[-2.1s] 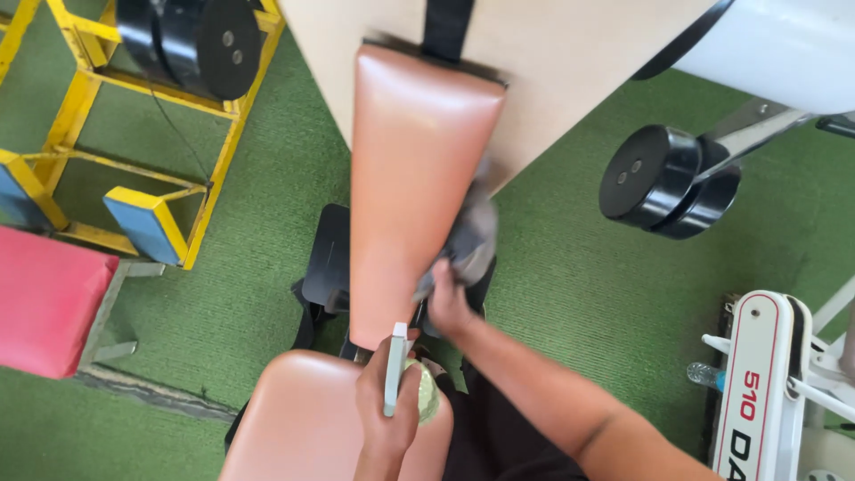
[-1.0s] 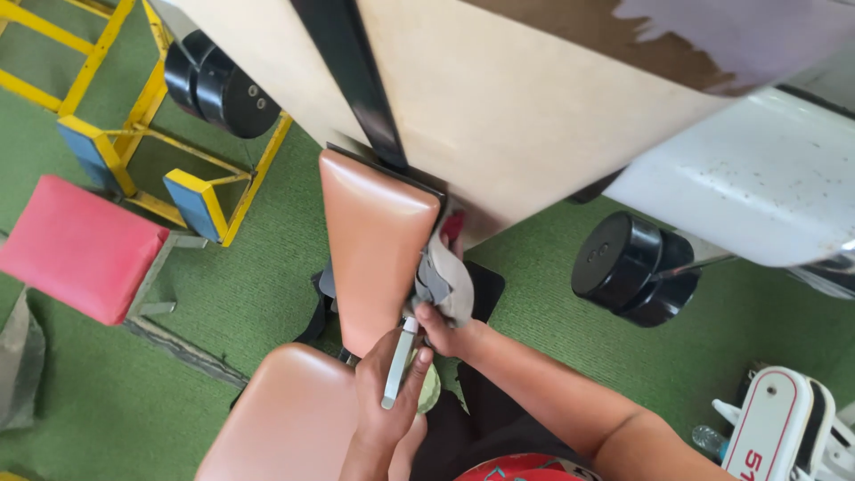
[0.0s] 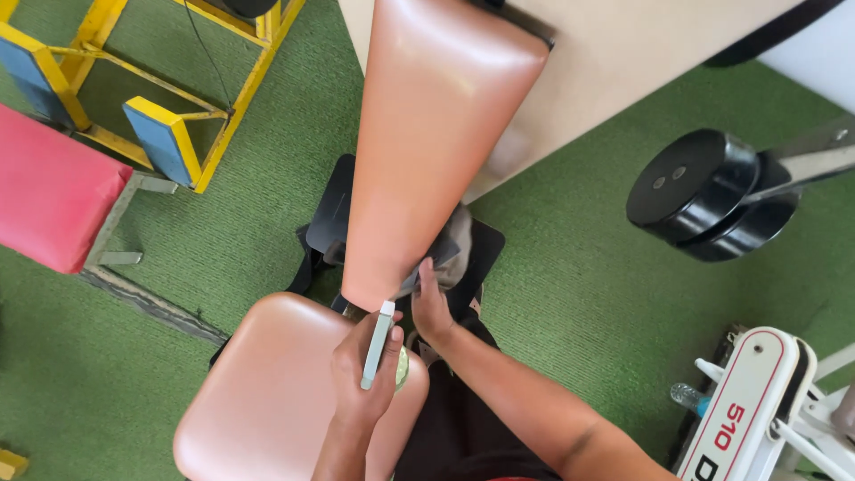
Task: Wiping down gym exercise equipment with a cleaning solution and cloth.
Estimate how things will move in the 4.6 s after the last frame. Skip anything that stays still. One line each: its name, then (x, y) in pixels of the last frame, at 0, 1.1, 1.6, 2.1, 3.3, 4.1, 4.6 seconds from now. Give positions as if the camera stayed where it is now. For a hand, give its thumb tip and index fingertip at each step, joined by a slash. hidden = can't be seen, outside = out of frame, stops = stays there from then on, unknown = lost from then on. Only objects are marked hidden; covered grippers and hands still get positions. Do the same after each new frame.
pale green spray bottle: (387, 354) (379, 368) (378, 364) (379, 366) (394, 356) (421, 294) (429, 276)
grey and red cleaning cloth: (446, 254) (444, 254) (451, 256) (419, 285) (420, 243) (467, 211) (488, 196)
left hand: (397, 325)/(393, 311) (387, 341)/(391, 332) (380, 340)/(387, 330) (380, 342)/(389, 332) (406, 328)/(407, 319) (435, 275)/(416, 257) (434, 279)/(428, 257)
right hand: (430, 262)/(406, 267) (439, 252)/(411, 238) (437, 253)/(415, 244) (422, 266)/(394, 261) (439, 205)/(400, 200) (477, 177)/(460, 162) (486, 192)/(467, 175)

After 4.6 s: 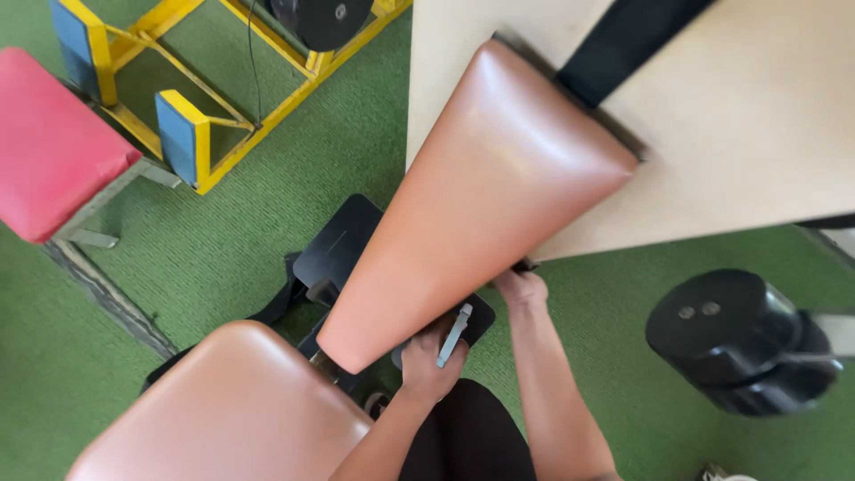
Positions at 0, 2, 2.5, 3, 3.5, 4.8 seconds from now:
pale green spray bottle: (453, 337) (622, 428) (639, 448) outside outside outside
grey and red cleaning cloth: (522, 266) (745, 28) (701, 227) outside outside (555, 465)
left hand: (458, 343)/(457, 317) (649, 390)/(664, 359) (670, 411)/(683, 376) (710, 466)/(715, 424) (742, 477)/(759, 436) outside
right hand: (522, 262)/(508, 239) outside/(854, 4) (702, 246)/(712, 197) outside outside outside/(529, 431)

